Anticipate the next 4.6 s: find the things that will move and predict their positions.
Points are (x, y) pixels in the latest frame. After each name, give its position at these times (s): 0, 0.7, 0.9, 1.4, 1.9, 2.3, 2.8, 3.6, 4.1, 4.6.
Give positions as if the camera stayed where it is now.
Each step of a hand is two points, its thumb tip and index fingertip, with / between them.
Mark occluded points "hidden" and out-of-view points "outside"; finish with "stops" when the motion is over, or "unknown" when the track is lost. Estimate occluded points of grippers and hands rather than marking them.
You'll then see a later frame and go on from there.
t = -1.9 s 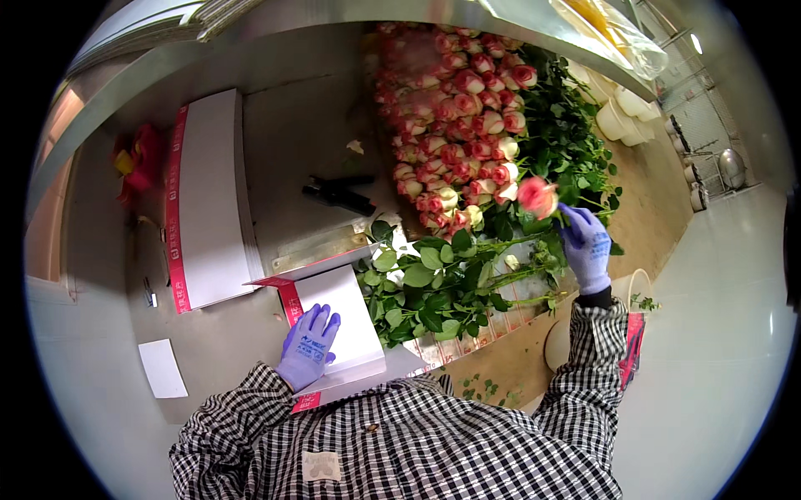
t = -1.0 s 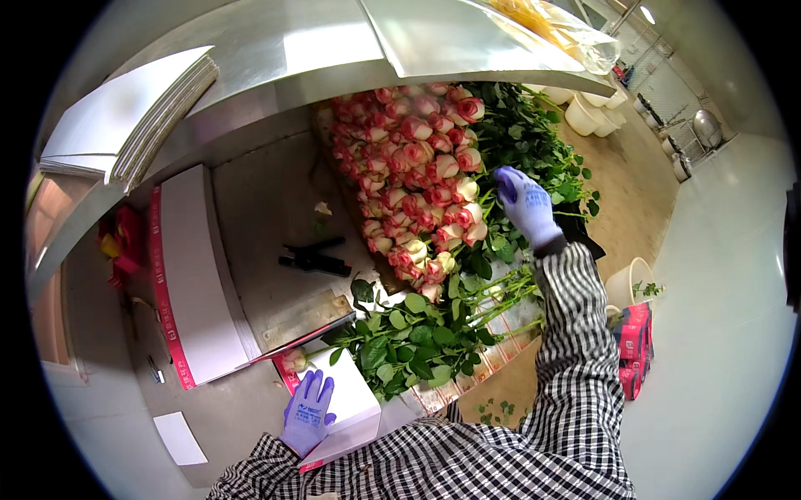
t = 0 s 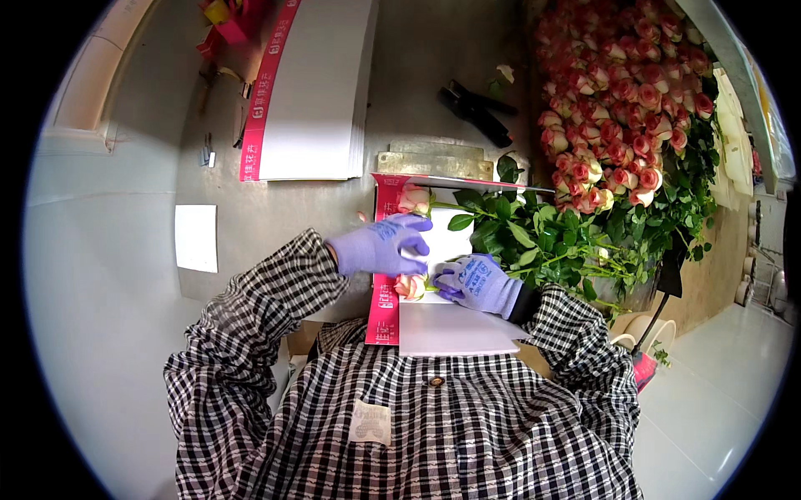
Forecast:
pink and cream rose: (414, 201) (415, 269) (416, 262) (418, 266) (417, 265) (414, 268) (418, 269) (415, 265) (415, 269) (404, 270)
pink and cream rose: (409, 287) (412, 289) (412, 289) (412, 289) (414, 284) (437, 312) (505, 284) (414, 287) stops
pink and cream rose: (650, 179) (650, 179) (650, 179) (650, 179) (650, 179) (650, 179) (650, 179) (650, 179) (650, 179) (644, 195)
left hand: (411, 272)/(418, 257) (413, 294)/(421, 246) (416, 292)/(421, 236) (427, 265)/(428, 250) (427, 267)/(429, 251) (427, 267)/(427, 255) (426, 267)/(425, 254) (425, 265)/(425, 253) (415, 266)/(413, 255) (401, 268)/(402, 255)
right hand: (446, 296)/(438, 283) (471, 275)/(470, 264) (465, 274)/(468, 263) (493, 294)/(489, 279) (454, 301)/(449, 284) (494, 328)/(490, 312) (547, 316)/(542, 303) (447, 292)/(441, 283) (475, 291)/(463, 269) (653, 191)/(666, 167)

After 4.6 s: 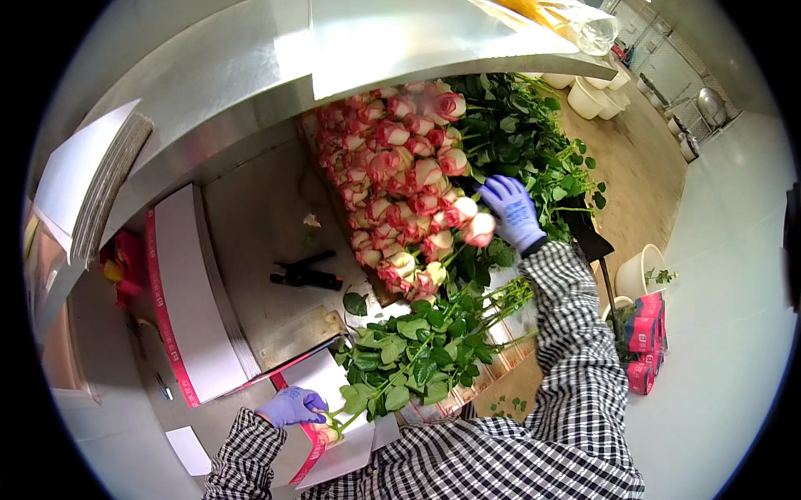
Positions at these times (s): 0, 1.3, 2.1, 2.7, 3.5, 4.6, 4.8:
pink and cream rose: (477, 230) (322, 407) (311, 407) (305, 406) (307, 401) (318, 402) (316, 404)
pink and cream rose: (453, 161) (453, 161) (453, 161) (485, 111) (548, 161) (307, 388) (305, 391)
deep pink rose: (449, 106) (449, 106) (449, 106) (553, 158) (505, 166) (505, 166) (499, 181)
left hand: (323, 421)/(322, 410) (328, 411)/(317, 391) (321, 417)/(318, 399) (316, 414)/(317, 399) (317, 410)/(317, 396) (321, 404)/(309, 378) (319, 405)/(309, 381)
right hand: (491, 212)/(484, 183) (344, 396)/(332, 391) (490, 183)/(491, 171) (545, 142)/(539, 110) (563, 169)/(558, 145) (433, 318)/(424, 297) (525, 171)/(524, 148)

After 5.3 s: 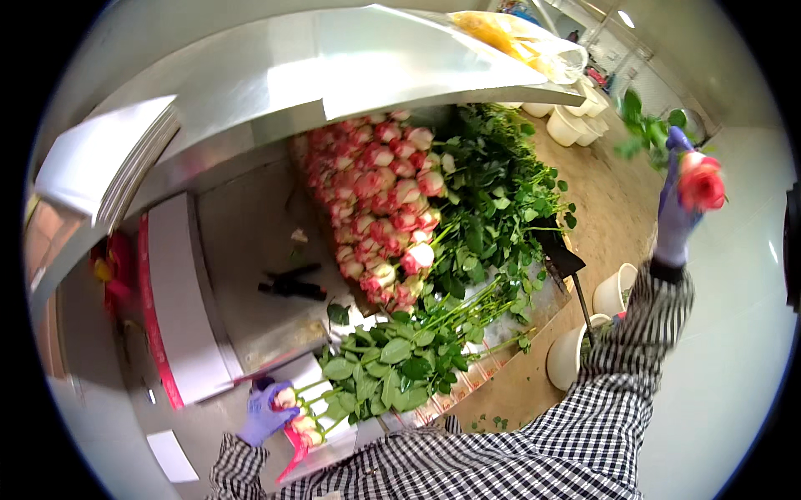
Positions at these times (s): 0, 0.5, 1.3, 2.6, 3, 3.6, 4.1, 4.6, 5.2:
rose bunch with pink and blue cardboard wrapper: (313, 412) (313, 412) (313, 412) (303, 404) (295, 414) (300, 409) (303, 408) stops
deep pink rose: (701, 182) (277, 386) (275, 387) hidden hidden hidden hidden hidden hidden
black plier stapler: (292, 284) (292, 284) (292, 284) (292, 284) (292, 284) (292, 284) (292, 284) (302, 288) (368, 371)
left hand: (299, 412)/(288, 388) (299, 402)/(279, 396) (295, 403)/(276, 383) (306, 447)/(308, 436) (291, 396)/(294, 382) (342, 444)/(311, 415) (346, 447)/(314, 417) (343, 443)/(315, 413) (336, 441)/(313, 413)
right hand: (671, 167)/(671, 150) (319, 377)/(308, 369) (317, 385)/(305, 369) (325, 420)/(310, 409) (333, 484)/(301, 453) (306, 401)/(313, 385) (270, 400)/(278, 378) (297, 289)/(298, 300) (388, 376)/(378, 356)

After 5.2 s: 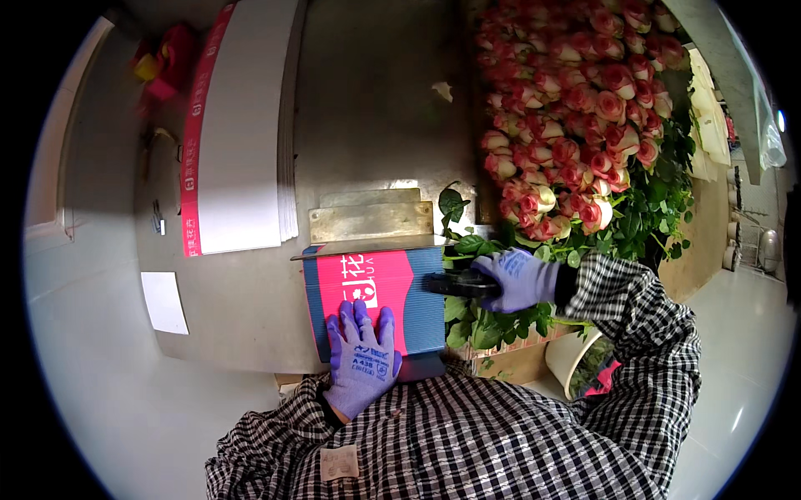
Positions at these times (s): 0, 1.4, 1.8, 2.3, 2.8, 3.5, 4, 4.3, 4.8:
rose bunch with pink and blue cardboard wrapper: (374, 301) (369, 315) (411, 329) (418, 387) (540, 295) (542, 302) (566, 323) (571, 327) (559, 291)
black plier stapler: (466, 284) (303, 357) (484, 375) (554, 365) (603, 354) (597, 261) (631, 279) (621, 294) (648, 291)
left hand: (394, 351)/(382, 309) (343, 311)/(358, 299) (358, 369)/(361, 352) (369, 461)/(347, 424) (521, 323)/(510, 300) (567, 266)/(556, 264) (595, 293)/(577, 293) (597, 304)/(585, 303) (596, 280)/(588, 259)
right hand: (488, 303)/(484, 272) (288, 369)/(316, 343) (463, 384)/(472, 372) (485, 338)/(483, 325) (591, 355)/(586, 358) (605, 248)/(597, 234) (645, 264)/(637, 248) (628, 273)/(619, 263) (647, 313)/(637, 294)

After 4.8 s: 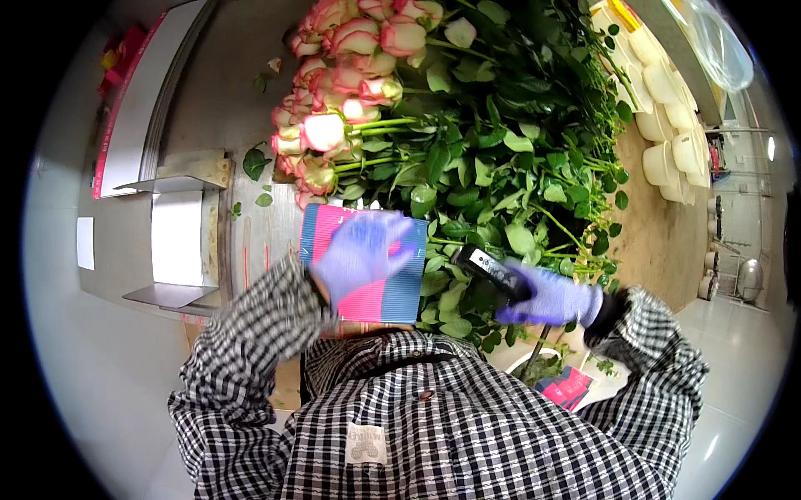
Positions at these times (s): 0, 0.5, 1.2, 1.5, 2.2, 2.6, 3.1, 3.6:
rose bunch with pink and blue cardboard wrapper: (364, 265) (361, 258) (370, 245) (373, 243) (379, 263) (362, 297) (370, 237) (428, 265)
black plier stapler: (496, 275) (445, 346) (449, 353) (437, 340) (450, 344) (223, 97) (227, 115) hidden
black stem cutter lever: (541, 336) (541, 336) (541, 336) (541, 336) (541, 336) (541, 336) (541, 336) (544, 304)
left hand: (411, 253)/(407, 226) (392, 305)/(406, 280) (406, 299)/(414, 295) (407, 296)/(415, 295) (373, 323)/(385, 330) (362, 323)/(372, 324) (344, 348)/(361, 336) (562, 264)/(553, 224)
right hand: (496, 311)/(488, 282) (442, 351)/(430, 358) (438, 366)/(432, 351) (434, 353)/(424, 332) (431, 371)/(429, 316) (218, 119)/(244, 86) (219, 254)/(221, 233) (541, 324)/(540, 309)

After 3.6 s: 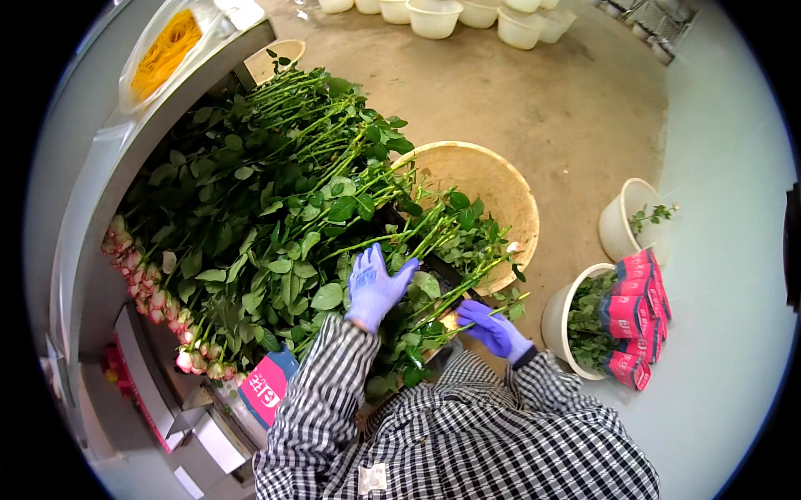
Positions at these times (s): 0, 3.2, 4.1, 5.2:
rose bunch with pink and blue cardboard wrapper: (269, 387) (284, 395) (281, 414) (288, 392)
black stem cutter lever: (466, 297) (499, 265) (481, 312) (481, 312)
left hand: (410, 269)/(374, 247) (398, 260)/(396, 261) (418, 309)/(404, 290) (431, 282)/(422, 271)
right hand: (471, 321)/(462, 307) (707, 334)/(682, 295) (492, 287)/(490, 265) (173, 78)/(185, 69)

